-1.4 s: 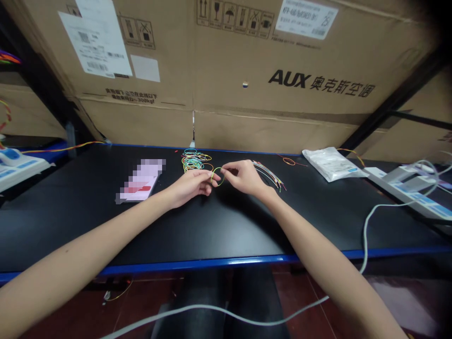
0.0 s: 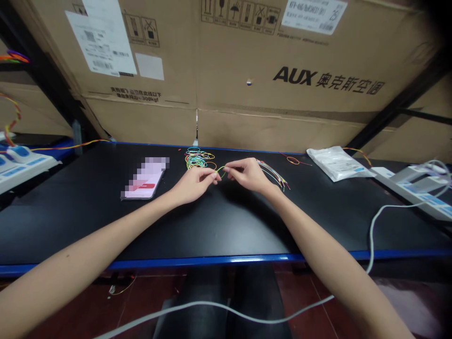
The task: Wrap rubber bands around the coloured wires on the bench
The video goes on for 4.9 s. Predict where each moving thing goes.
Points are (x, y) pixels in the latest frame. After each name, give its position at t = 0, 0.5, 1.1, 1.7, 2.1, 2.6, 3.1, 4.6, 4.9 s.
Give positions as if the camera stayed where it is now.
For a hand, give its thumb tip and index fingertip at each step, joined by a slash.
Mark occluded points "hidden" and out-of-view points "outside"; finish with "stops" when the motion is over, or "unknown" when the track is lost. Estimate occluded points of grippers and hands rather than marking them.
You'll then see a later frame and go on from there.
left hand: (218, 176)/(220, 183) (219, 174)/(220, 182) (220, 174)/(221, 182) (218, 170)/(222, 178) (216, 175)/(216, 181) (223, 176)/(222, 185) (218, 171)/(222, 181) (215, 173)/(214, 176) (218, 171)/(219, 176)

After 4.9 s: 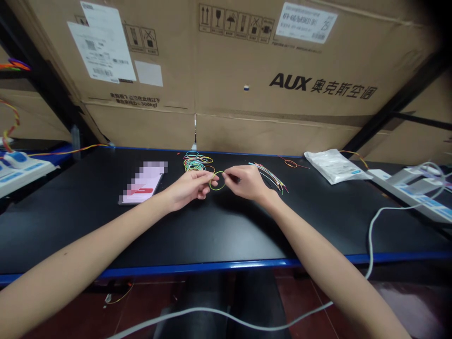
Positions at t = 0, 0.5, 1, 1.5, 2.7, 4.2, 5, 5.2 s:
yellow-green wire loop: (218, 181) (218, 180) (214, 179) (218, 181) (215, 180) (225, 168) (232, 162) (234, 166)
left hand: (216, 175)/(217, 181) (217, 181)/(219, 186) (212, 175)/(214, 178) (214, 180)/(217, 185) (212, 175)/(214, 183) (215, 192)/(216, 183) (218, 204)/(217, 185) (218, 203)/(218, 185)
right hand: (225, 176)/(226, 183) (224, 175)/(223, 181) (219, 177)/(219, 183) (221, 175)/(220, 182) (220, 175)/(219, 182) (228, 164)/(223, 163) (241, 153)/(232, 148) (240, 157)/(237, 158)

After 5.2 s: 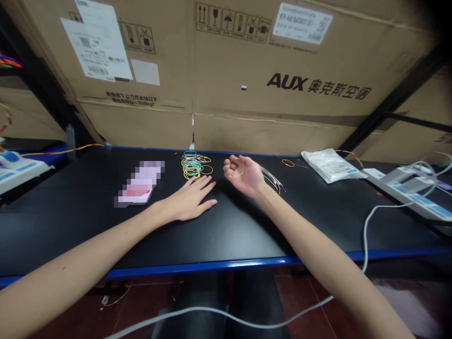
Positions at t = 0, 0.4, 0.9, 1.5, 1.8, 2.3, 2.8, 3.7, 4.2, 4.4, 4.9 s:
yellow-green wire loop: (232, 166) (230, 170) (229, 175) (224, 172) (226, 175) (227, 179) (221, 184) (207, 171) (190, 168) stops
left hand: (216, 203)/(215, 185) (216, 202)/(215, 184) (216, 202)/(215, 184) (217, 202)/(218, 184) (216, 202)/(216, 185) (213, 189)/(213, 173) (218, 192)/(217, 181) (208, 179)/(203, 171) (193, 165)/(185, 163) (192, 166)/(184, 160) (193, 171)/(187, 162)
right hand: (238, 157)/(234, 157) (238, 158)/(242, 171) (239, 159)/(231, 162) (240, 156)/(218, 157) (232, 161)/(220, 157) (228, 170)/(223, 162) (223, 170)/(217, 166) (229, 163)/(220, 164) (213, 183)/(213, 176) stops

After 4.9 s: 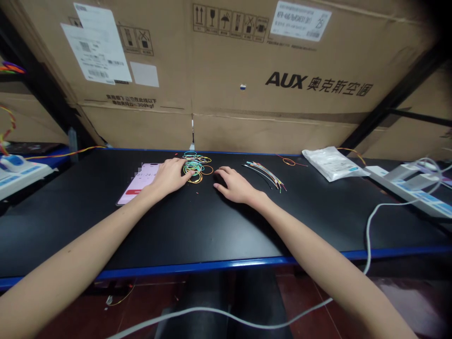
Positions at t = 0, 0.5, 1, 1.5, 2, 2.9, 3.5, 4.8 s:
yellow-green wire loop: (188, 169) (175, 173) (176, 170) hidden hidden hidden hidden hidden
black wire: hidden hidden hidden hidden (241, 170) (233, 174) (237, 178) (223, 176)
left hand: (193, 172)/(188, 162) (179, 180)/(179, 169) (178, 174)/(179, 172) (180, 175)/(177, 176) (177, 169)/(175, 171) (191, 164)/(192, 165) (214, 185)/(214, 181) (225, 188)/(226, 198)
right hand: (215, 185)/(214, 174) (234, 170)/(233, 165) (251, 164)/(250, 165) (252, 170)/(250, 170) (249, 171)/(245, 173) (237, 174)/(235, 177) (225, 159)/(222, 161) (234, 150)/(234, 153)

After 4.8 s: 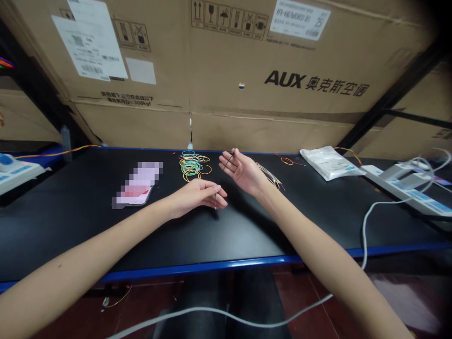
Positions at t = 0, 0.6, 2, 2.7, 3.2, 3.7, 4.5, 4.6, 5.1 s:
black wire: (222, 176) (216, 178) (218, 168) (216, 170) (217, 171) (213, 172) (209, 177) (209, 177) (208, 182)
left hand: (224, 188)/(225, 197) (220, 185)/(224, 190) (210, 170)/(214, 168) (209, 168)/(211, 170) (208, 165)/(211, 172) (209, 171)/(208, 176) (209, 177)/(207, 183) (208, 178)/(207, 183) (207, 181)/(207, 188)
right hand: (232, 149)/(232, 152) (234, 149)/(230, 154) (236, 152)/(227, 154) (221, 163)/(218, 160) (225, 158)/(228, 158) (218, 167)/(211, 167) (215, 176)/(206, 178) (216, 176)/(207, 180) (215, 179)/(211, 186)

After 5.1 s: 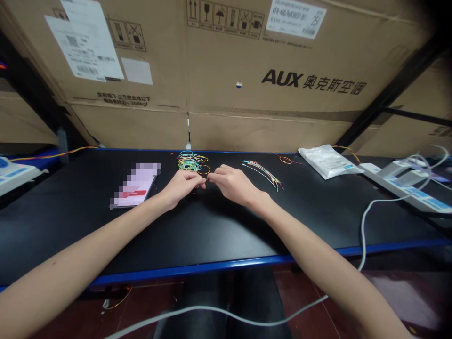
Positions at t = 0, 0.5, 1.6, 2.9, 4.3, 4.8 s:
left hand: (205, 181)/(205, 188) (205, 181)/(205, 190) (204, 176)/(208, 177) (204, 181)/(206, 184) (211, 188)/(211, 177) (210, 188)/(212, 176)
right hand: (214, 179)/(210, 186) (212, 181)/(207, 189) (214, 172)/(210, 173) (212, 176)/(209, 180) (214, 175)/(212, 174) (213, 177)/(211, 185)

